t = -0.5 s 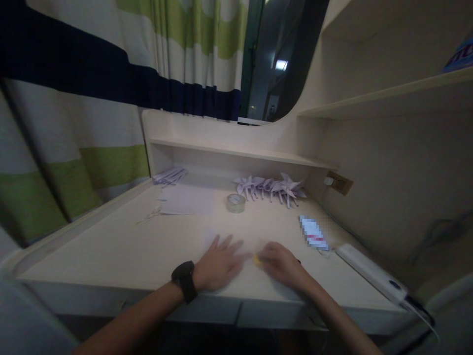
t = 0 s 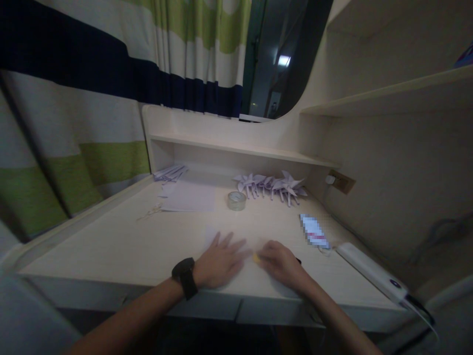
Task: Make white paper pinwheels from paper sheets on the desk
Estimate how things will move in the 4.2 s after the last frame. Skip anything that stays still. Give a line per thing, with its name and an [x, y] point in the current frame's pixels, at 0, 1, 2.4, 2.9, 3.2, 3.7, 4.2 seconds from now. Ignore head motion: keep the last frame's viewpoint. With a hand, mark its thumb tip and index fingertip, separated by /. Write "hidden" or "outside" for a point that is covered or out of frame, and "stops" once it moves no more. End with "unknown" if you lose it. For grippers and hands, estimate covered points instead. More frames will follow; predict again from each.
yellow utility knife: [258, 258] [258, 258] [260, 261] [266, 245] [270, 244] [263, 246] [264, 241]
white paper folded into a triangle: [239, 250] [236, 254] [234, 256] [229, 244] [218, 227] [218, 227] [225, 235]
left hand: [243, 264]/[255, 252] [231, 259]/[237, 244] [225, 270]/[225, 248] [225, 250]/[224, 253] [207, 224]/[216, 226] [210, 228]/[217, 228] [218, 235]/[221, 235]
right hand: [260, 261]/[257, 259] [258, 260]/[254, 259] [262, 262]/[255, 260] [268, 248]/[261, 242] [270, 248]/[268, 245] [264, 249]/[260, 247] [262, 243]/[261, 241]

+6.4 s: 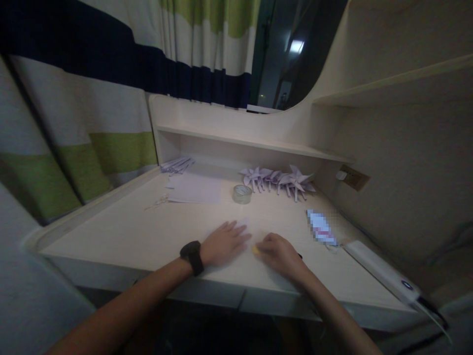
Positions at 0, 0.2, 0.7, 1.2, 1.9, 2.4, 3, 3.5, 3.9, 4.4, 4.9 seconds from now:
yellow utility knife: [257, 250] [256, 249] [257, 249] [255, 251] [254, 250] [264, 253] [275, 206] [275, 201] [284, 209] stops
white paper folded into a triangle: [242, 240] [243, 240] [242, 240] [240, 240] [240, 239] [239, 239] [232, 234] [236, 226] [226, 218] [224, 213] [235, 220]
white paper strip: hidden hidden hidden hidden hidden hidden hidden hidden hidden [221, 235] [242, 245]
left hand: [247, 247]/[253, 236] [246, 247]/[254, 236] [247, 248]/[254, 237] [235, 241]/[244, 232] unknown
right hand: [259, 253]/[256, 251] [259, 253]/[255, 252] [258, 251]/[253, 250] [256, 251]/[252, 252] [255, 252]/[250, 250] [265, 258]/[261, 253] [271, 207]/[277, 209] [265, 204]/[268, 207] [240, 220]/[234, 222] [237, 239]/[238, 232] [255, 243]/[253, 233]

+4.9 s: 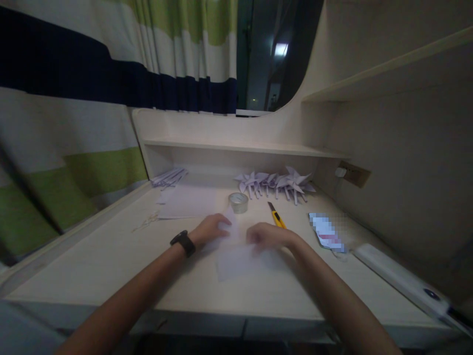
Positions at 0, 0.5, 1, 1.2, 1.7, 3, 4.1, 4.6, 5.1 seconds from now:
white paper folded into a triangle: [231, 233] [229, 252] [235, 245] stops
white paper strip: [240, 262] [256, 214] [245, 229] [242, 222] [241, 218] [246, 215] [233, 232] [231, 234] [234, 225]
left hand: [227, 233]/[230, 225] [242, 248]/[245, 243] unknown
right hand: [254, 258]/[251, 247] [264, 222]/[265, 221] [252, 227]/[251, 226] [252, 224]/[251, 214] [253, 218]/[251, 212] [260, 211]/[262, 212] unknown

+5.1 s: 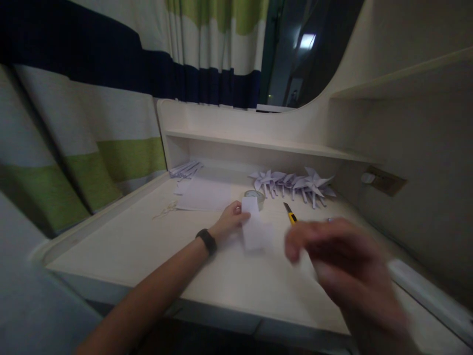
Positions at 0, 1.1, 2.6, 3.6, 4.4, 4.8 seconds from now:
white paper strip: [252, 223] [260, 229] [259, 231] [258, 230] stops
left hand: [252, 215]/[248, 208] [253, 218]/[253, 221] [255, 223]/[256, 223] [257, 221]/[256, 229] [255, 223]/[258, 221] [254, 222]/[258, 220]
right hand: [294, 264]/[292, 240] [270, 222]/[268, 222] [267, 223]/[263, 224] [265, 225]/[262, 221] stops

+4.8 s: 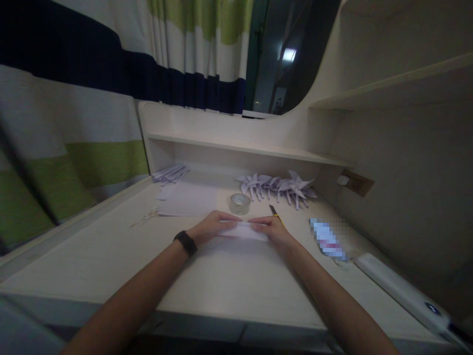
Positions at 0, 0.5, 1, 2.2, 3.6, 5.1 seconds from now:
left hand: [238, 225]/[242, 223] [238, 228]/[241, 224] [239, 230]/[240, 225] [239, 230]/[239, 231] [238, 224]/[238, 229] [236, 225]/[241, 220]

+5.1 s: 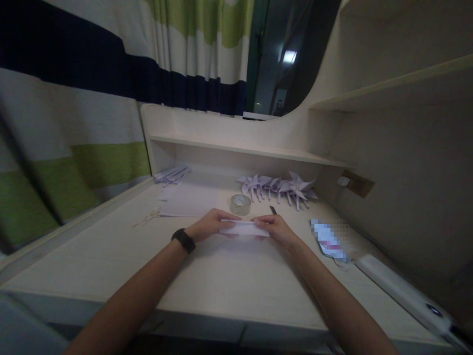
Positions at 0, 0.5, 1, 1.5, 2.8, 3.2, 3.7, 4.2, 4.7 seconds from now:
left hand: [237, 226]/[242, 221] [238, 224]/[241, 223] [238, 223]/[238, 227] [238, 226]/[240, 226] [240, 228]/[239, 230] [240, 232]/[240, 230] [242, 227]/[243, 231] [240, 223]/[242, 225] [241, 227]/[242, 223]
right hand: [255, 223]/[250, 222] [254, 225]/[250, 222] [253, 224]/[250, 228] [254, 225]/[250, 224] [252, 230]/[248, 228] [250, 233]/[247, 230] [254, 229]/[250, 228] [255, 224]/[248, 226] [253, 229]/[250, 224]

